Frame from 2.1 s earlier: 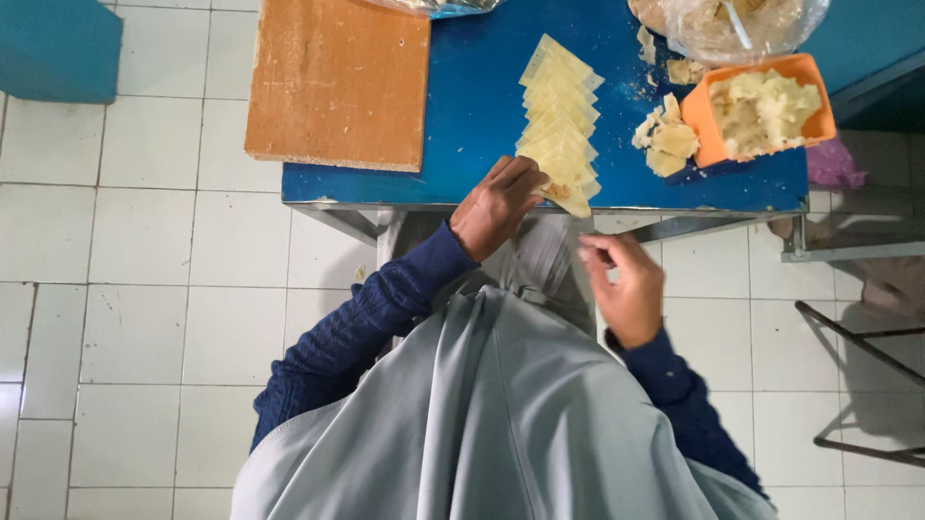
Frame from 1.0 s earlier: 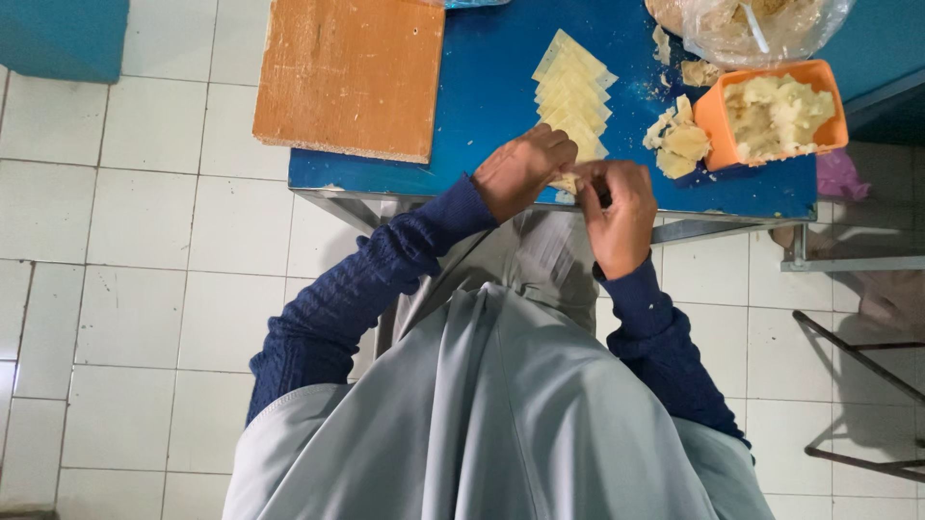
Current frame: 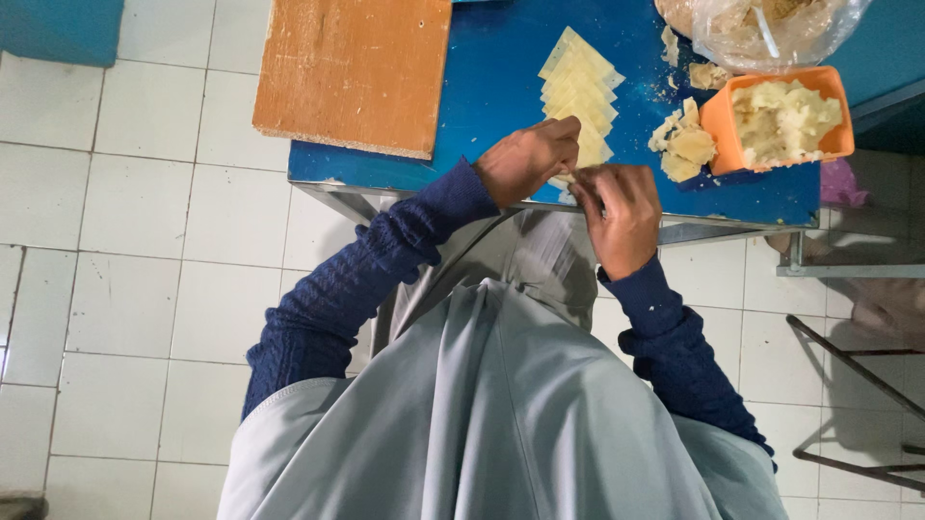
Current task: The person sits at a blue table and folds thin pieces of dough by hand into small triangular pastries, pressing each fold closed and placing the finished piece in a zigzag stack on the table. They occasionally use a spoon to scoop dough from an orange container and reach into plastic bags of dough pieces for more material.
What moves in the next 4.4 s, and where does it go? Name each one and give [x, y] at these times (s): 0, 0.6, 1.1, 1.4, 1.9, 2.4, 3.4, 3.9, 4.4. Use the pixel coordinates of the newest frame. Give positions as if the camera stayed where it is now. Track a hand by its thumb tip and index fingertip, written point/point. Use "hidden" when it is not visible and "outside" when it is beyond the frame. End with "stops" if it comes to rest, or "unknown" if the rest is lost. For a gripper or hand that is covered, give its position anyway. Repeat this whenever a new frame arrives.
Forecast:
white plastic spoon: [765, 32] [765, 32] [765, 32] [765, 32] [756, 18] [761, 8] [608, 188] [601, 185] [800, 38]
thin yellow pastry wrapper: [567, 178] [572, 166] [575, 113] hidden hidden hidden hidden hidden hidden
left hand: [571, 175]/[565, 164] [554, 205]/[565, 171] [559, 221]/[577, 176] [562, 222]/[582, 175] [560, 220]/[580, 182] [542, 182]/[529, 164] [539, 177]/[536, 159] [539, 171]/[544, 153] [544, 164]/[551, 156]
right hand: [576, 186]/[583, 177] [602, 172]/[585, 133] [585, 112]/[590, 57] unknown

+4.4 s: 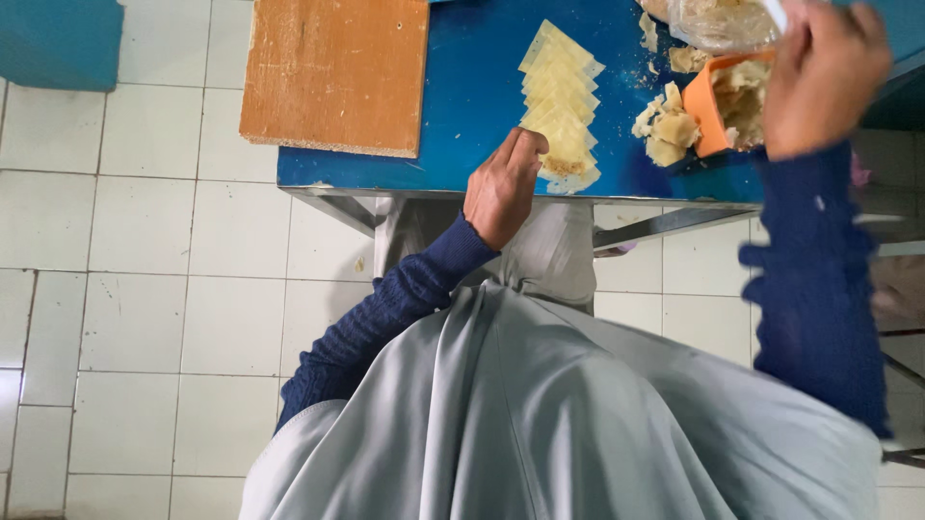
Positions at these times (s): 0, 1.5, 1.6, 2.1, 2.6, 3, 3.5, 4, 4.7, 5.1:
white plastic spoon: [776, 14] [740, 6] stops
thin yellow pastry wrapper: [567, 172] [563, 166] [566, 164] [562, 166] [559, 164] [559, 163] [561, 160] [555, 136] hidden hidden
left hand: [532, 157]/[538, 149] [559, 192]/[562, 151] [558, 189]/[564, 152] [556, 163]/[551, 162] [555, 159]/[551, 155] [559, 158]/[550, 155] [554, 155]/[550, 149] [552, 193]/[559, 154] [558, 200]/[563, 160] [557, 203]/[566, 159]
right hand: [803, 36]/[795, 24] [587, 167]/[587, 164] [587, 160]/[588, 157] [576, 172]/[572, 158] [569, 168]/[575, 162] [572, 162]/[575, 153] [570, 159]/[572, 148] [588, 142]/[559, 103] unknown

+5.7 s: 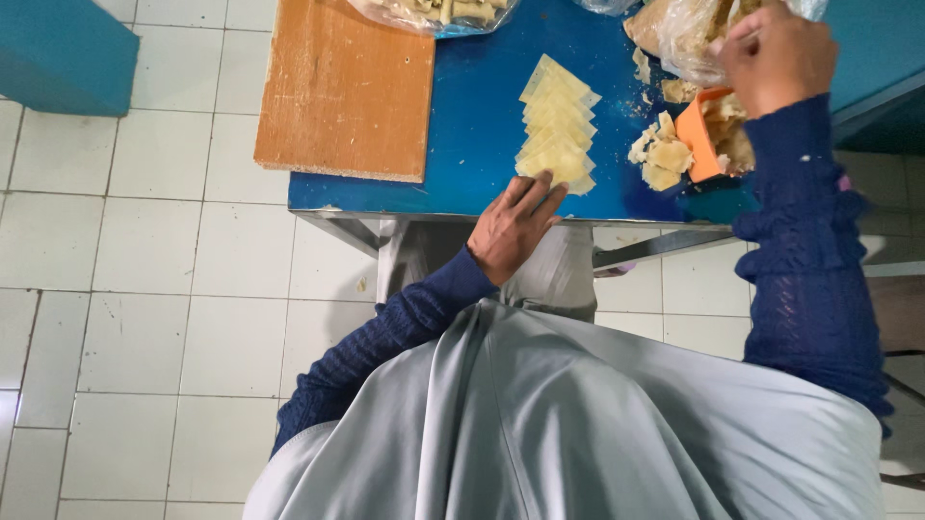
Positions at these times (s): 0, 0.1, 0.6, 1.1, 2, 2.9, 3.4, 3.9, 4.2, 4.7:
white plastic spoon: [730, 32] [729, 37] [761, 18] [738, 47] [592, 187] [576, 183] [586, 186] [760, 49] [727, 51] [727, 51]
left hand: [555, 223]/[564, 184] [554, 223]/[564, 184] [553, 223]/[564, 183] [551, 221]/[561, 183] [530, 177]/[521, 157] [529, 170]/[531, 152] [529, 169]/[535, 145] [541, 170]/[545, 146] [545, 185]/[549, 154] [548, 201]/[552, 166]
right hand: [730, 42]/[740, 39] [723, 46]/[737, 34] [784, 25]/[777, 23] [762, 63]/[756, 54] [625, 204]/[617, 190] [624, 205]/[606, 189] [637, 203]/[619, 190] [782, 94]/[779, 77] [667, 128]/[662, 122] [595, 181]/[601, 179]

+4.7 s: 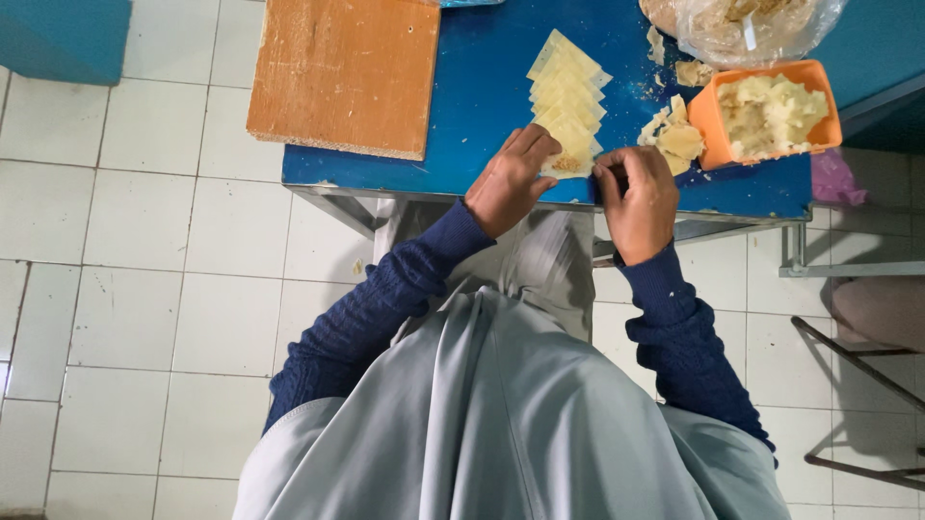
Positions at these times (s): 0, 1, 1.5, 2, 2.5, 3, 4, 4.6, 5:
white plastic spoon: [749, 32] [749, 32] [749, 32] [749, 32] [749, 32] [749, 32] [749, 32] [773, 6] [751, 25]
thin yellow pastry wrapper: [569, 162] [564, 156] [561, 160] [565, 145] [564, 146] [563, 117] hidden hidden hidden
left hand: [551, 186]/[557, 149] [556, 148]/[553, 148] [559, 158]/[553, 148] [563, 149]/[555, 141] [547, 158]/[553, 139] [554, 201]/[559, 162] [563, 211]/[576, 162] [555, 210]/[572, 163] [549, 205]/[565, 163]
right hand: [600, 167]/[607, 165] [584, 151]/[586, 148] [571, 161]/[576, 152] [574, 150]/[577, 142] [576, 155]/[578, 141] [599, 123]/[572, 84] outside [794, 24]/[780, 13] [769, 31]/[756, 21]

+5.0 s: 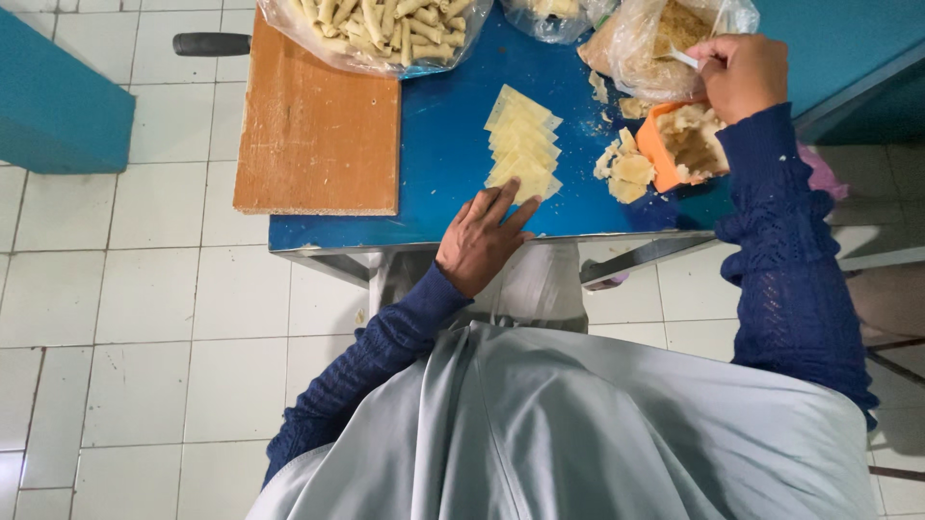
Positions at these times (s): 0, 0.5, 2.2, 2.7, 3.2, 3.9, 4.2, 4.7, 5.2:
white plastic spoon: [684, 58] [689, 80] [575, 151] [681, 59] stops
left hand: [528, 238]/[537, 197] [511, 207]/[508, 188] [501, 173]/[496, 174] [506, 181]/[505, 171] [508, 186]/[508, 162] [531, 208]/[523, 176] [527, 181]/[525, 178] [525, 189]/[522, 178] [523, 171]/[519, 167]
right hand: [708, 58]/[695, 50] [719, 101]/[710, 95] [635, 170]/[616, 156] [618, 139]/[605, 129] [564, 175]/[571, 175] [556, 186]/[550, 181] [548, 169]/[549, 166] [539, 184]/[539, 175] [538, 175]/[541, 165]

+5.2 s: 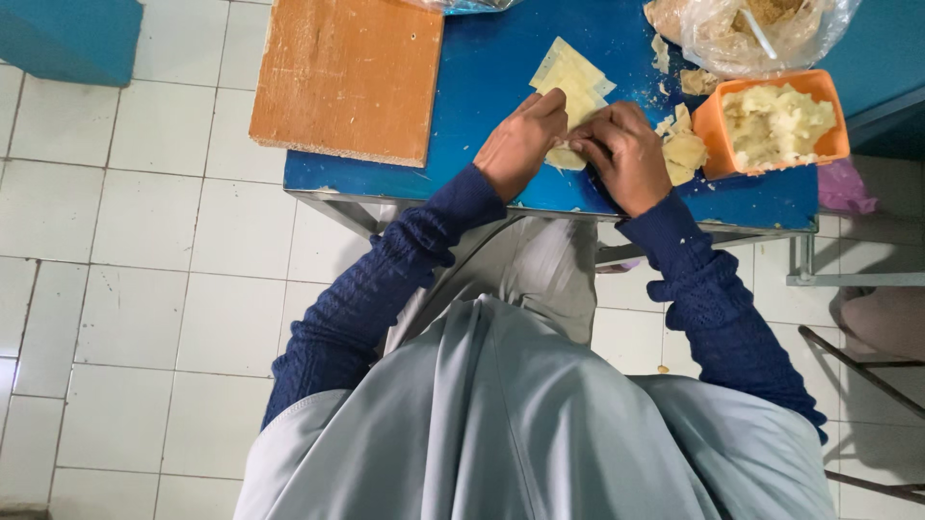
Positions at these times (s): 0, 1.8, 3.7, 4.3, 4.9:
left hand: [558, 139]/[555, 134] [564, 195]/[573, 157] [555, 192]/[563, 158] [555, 191]/[565, 157] [538, 157]/[538, 130]
right hand: [573, 145]/[578, 135] [812, 4]/[808, 8] outside/[783, 1] [785, 56]/[776, 54] [788, 49]/[779, 46]

